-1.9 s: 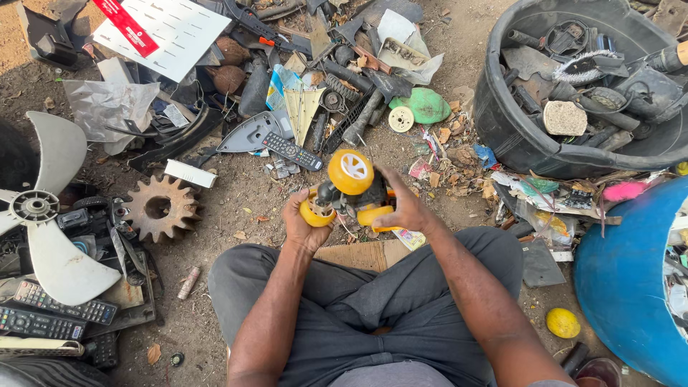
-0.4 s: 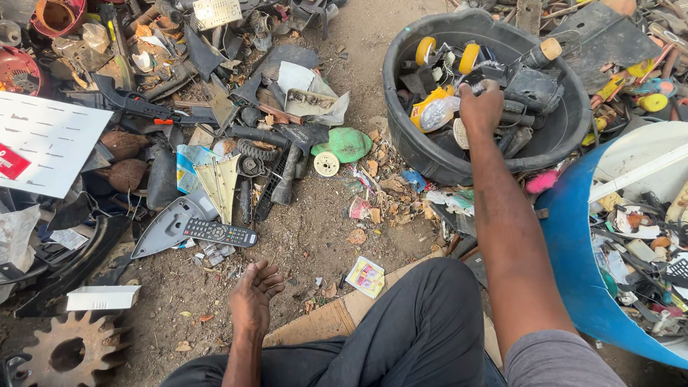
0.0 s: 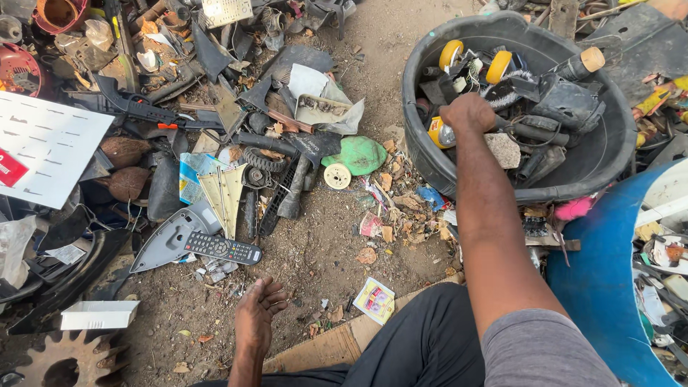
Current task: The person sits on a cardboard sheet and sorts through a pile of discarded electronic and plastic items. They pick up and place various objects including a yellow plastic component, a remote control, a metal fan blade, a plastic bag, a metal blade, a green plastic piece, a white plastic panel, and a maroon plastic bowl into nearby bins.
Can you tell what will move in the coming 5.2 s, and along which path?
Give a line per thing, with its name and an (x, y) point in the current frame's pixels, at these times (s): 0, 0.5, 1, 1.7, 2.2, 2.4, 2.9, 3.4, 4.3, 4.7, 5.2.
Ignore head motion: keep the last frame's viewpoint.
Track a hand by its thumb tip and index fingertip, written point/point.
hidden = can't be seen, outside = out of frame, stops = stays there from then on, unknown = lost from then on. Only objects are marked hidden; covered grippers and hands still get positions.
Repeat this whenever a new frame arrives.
toy car with yellow wheels: (469, 88) (425, 164) (333, 318) (288, 284) outside outside outside outside stops
dark curved plastic panel: hidden hidden hidden hidden hidden hidden hidden hidden (184, 293) (297, 271) (294, 263)
left hand: (257, 283)/(270, 279) (271, 293)/(265, 278) (307, 376)/(295, 301) (276, 313)/(247, 285) outside outside outside (19, 343)/outside (256, 318)/(249, 309) (110, 274)/(47, 278) (138, 309)/(103, 304)
right hand: (443, 114)/(462, 113) (436, 188)/(440, 156) (349, 360)/(324, 345) (326, 348)/(316, 334) (333, 287)/(328, 265) (332, 283)/(331, 262) (329, 290)/(326, 269) (307, 325)/(302, 303) (296, 281)/(285, 284) (299, 296)/(296, 285) (297, 286)/(297, 277)

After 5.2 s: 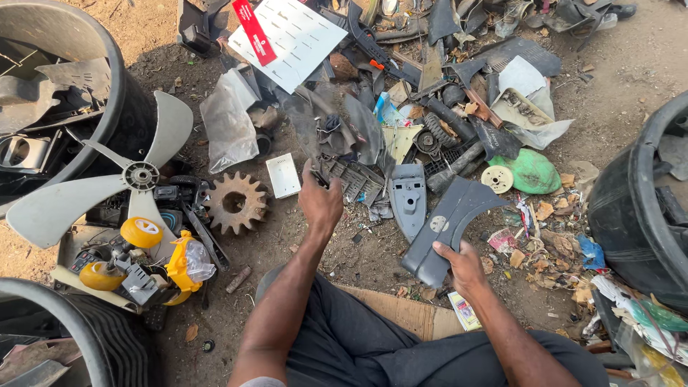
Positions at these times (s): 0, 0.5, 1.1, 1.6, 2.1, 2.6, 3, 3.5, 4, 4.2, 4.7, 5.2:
dark curved plastic panel: (449, 226) (494, 222) (458, 214) (450, 232) (441, 250) (433, 234) (435, 224) (412, 261) (428, 248) (407, 241) outside outside
large dusty gray plastic cover: (339, 129) (419, 178) (394, 144) (473, 191) (329, 165) (21, 319) outside outside hidden hidden hidden hidden
navy blue cloth: hidden (375, 194) (396, 168) (450, 238) (645, 315) stops
left hand: (327, 186)/(307, 169) (361, 205)/(358, 197) (359, 224)/(345, 216) (413, 267)/(397, 253) (319, 239)/(304, 233) outside outside (282, 267)/(263, 246) (387, 222)/(392, 208) (363, 216)/(384, 208) (356, 210)/(360, 209) (343, 203)/(345, 200)
right hand: (437, 247)/(437, 241) (471, 230)/(475, 223) (454, 246)/(479, 222) (443, 252)/(448, 247) (590, 290)/(616, 265) (449, 254)/(465, 234) (447, 247)/(464, 228) (431, 257)/(427, 247) (444, 252)/(435, 245) (447, 248)/(448, 236) outside (409, 229)/(428, 223)

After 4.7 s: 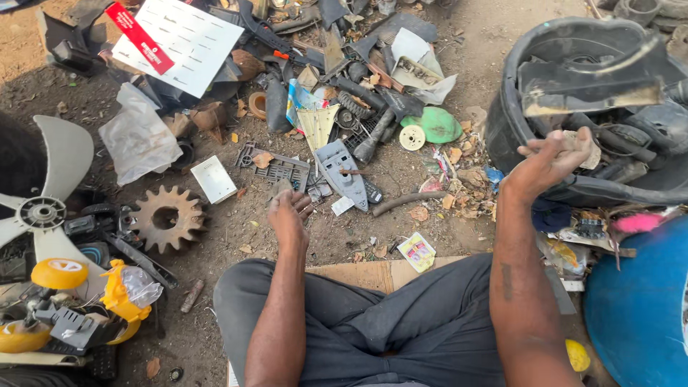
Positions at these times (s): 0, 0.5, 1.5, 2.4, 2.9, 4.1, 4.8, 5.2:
dark curved plastic panel: (591, 81) (559, 103) stops
gray iron-shaped plastic plate: (342, 172) (326, 168) (352, 232) hidden hidden hidden hidden hidden
clear plastic bag: (138, 137) (138, 137) (138, 137) (138, 137) (138, 137) (106, 132) (369, 159) (355, 162)
brown coconut shell: (209, 116) (209, 116) (209, 116) (209, 116) (209, 116) (209, 116) (230, 103) (368, 203)
black remote control: (371, 191) (371, 191) (371, 191) (371, 191) (347, 188) (341, 178) stops
left hand: (284, 191)/(288, 190) (269, 187)/(271, 185) (274, 189)/(279, 187) (299, 187)/(295, 182) (251, 176)/(262, 174) (159, 148)/(148, 141) (241, 107)/(228, 106) (344, 173)/(343, 149)
right hand: (555, 136)/(577, 130) (340, 198)/(356, 189) (379, 238)/(382, 229) (586, 256)/(574, 240) (368, 214)/(367, 206) (358, 232)/(358, 227) (352, 240)/(353, 232) (356, 216)/(382, 186)

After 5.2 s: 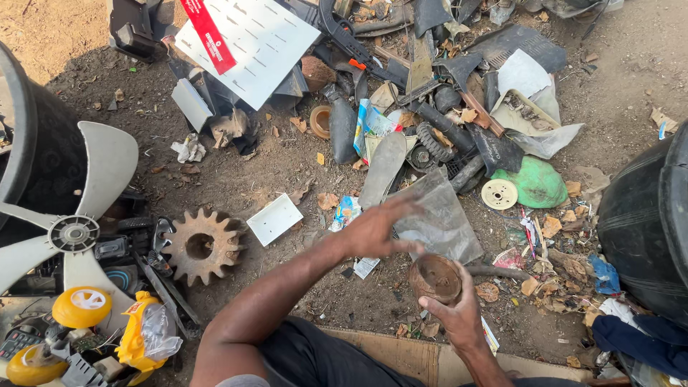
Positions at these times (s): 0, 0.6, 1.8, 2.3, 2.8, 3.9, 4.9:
clear plastic bag: (435, 218) (435, 218) (435, 218) (466, 223) (506, 243) outside outside
brown coconut shell: (435, 278) (416, 280) (521, 341) hidden hidden hidden hidden
brown coconut shell: (316, 73) (329, 72) (489, 367) hidden hidden hidden hidden
small white plastic box: (274, 219) (274, 219) (274, 219) (274, 219) (274, 219) (271, 220) (414, 269)
left hand: (417, 248)/(421, 215) (328, 91)/(315, 67) (412, 310)/(434, 336) (419, 215)/(405, 189) (474, 285)/(476, 282) (247, 212)/(241, 213) (383, 259)/(367, 245)
right hand: (419, 298)/(455, 258) (400, 306)/(429, 264) (516, 376)/(557, 321) outside outside (661, 348)/outside (417, 281)/(419, 260)

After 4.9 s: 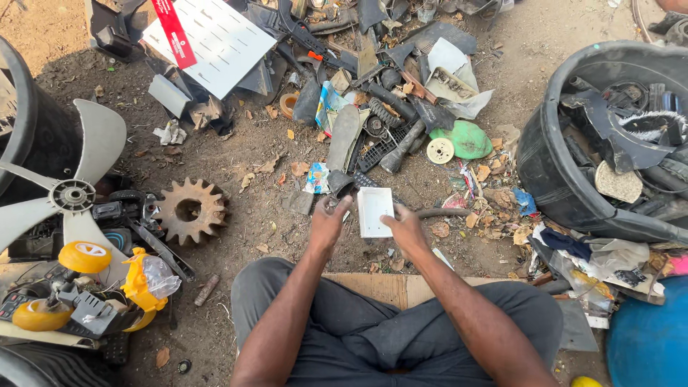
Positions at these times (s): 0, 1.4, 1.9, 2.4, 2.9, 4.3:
small white plastic box: (375, 212) (281, 166) (278, 185) stops
side mirror with dark housing: (307, 101) (301, 90) (321, 158) (321, 164) (325, 148) (332, 170)
dusty gray flashlight: (402, 146) (402, 146) (402, 146) (387, 148) (338, 172) (391, 200)
black flashlight: (391, 102) (391, 102) (391, 102) (391, 102) (391, 102) (409, 226)
left hand: (347, 196)/(334, 195) (278, 175)/(262, 175) (306, 160)/(298, 159) (325, 161)/(311, 150) (327, 166)/(330, 154) (337, 188)/(321, 156)
right hand: (378, 218)/(379, 206) (302, 120)/(294, 99) (354, 169)/(350, 161) (378, 154)/(398, 142) (358, 130)/(353, 126) (388, 210)/(395, 203)

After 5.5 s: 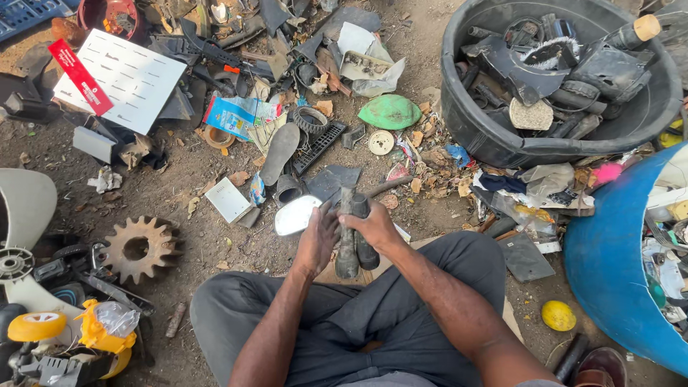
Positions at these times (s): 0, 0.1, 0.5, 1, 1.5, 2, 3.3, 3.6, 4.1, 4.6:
dusty gray flashlight: (346, 236) (346, 224) (309, 224) (247, 219) (257, 210) (260, 224) (342, 204) (316, 184) (380, 142) (532, 72)
black flashlight: (363, 231) (365, 226) (325, 215) (294, 227) (298, 207) (312, 188) (72, 271) (36, 276) (70, 230) (70, 230)
small black plastic cup: (287, 191) (287, 191) (287, 191) (287, 191) (287, 191) (287, 191) (287, 191) (287, 191) (282, 185) (369, 164)
left hand: (320, 211)/(333, 203) (343, 229)/(342, 209) (329, 222)/(326, 213) (257, 206)/(266, 198) (271, 202)/(277, 195) (268, 207)/(262, 205) (147, 232)/(135, 217) (79, 242)/(33, 226) (276, 188)/(278, 173) (306, 213)/(296, 180)
right hand: (342, 221)/(343, 209) (351, 211)/(348, 202) (336, 227)/(338, 204) (321, 252)/(316, 249) (318, 239)/(318, 224) (320, 222)/(333, 208) (341, 224)/(343, 211) (328, 212)/(331, 180) (399, 162)/(385, 149) (366, 160)/(371, 148)

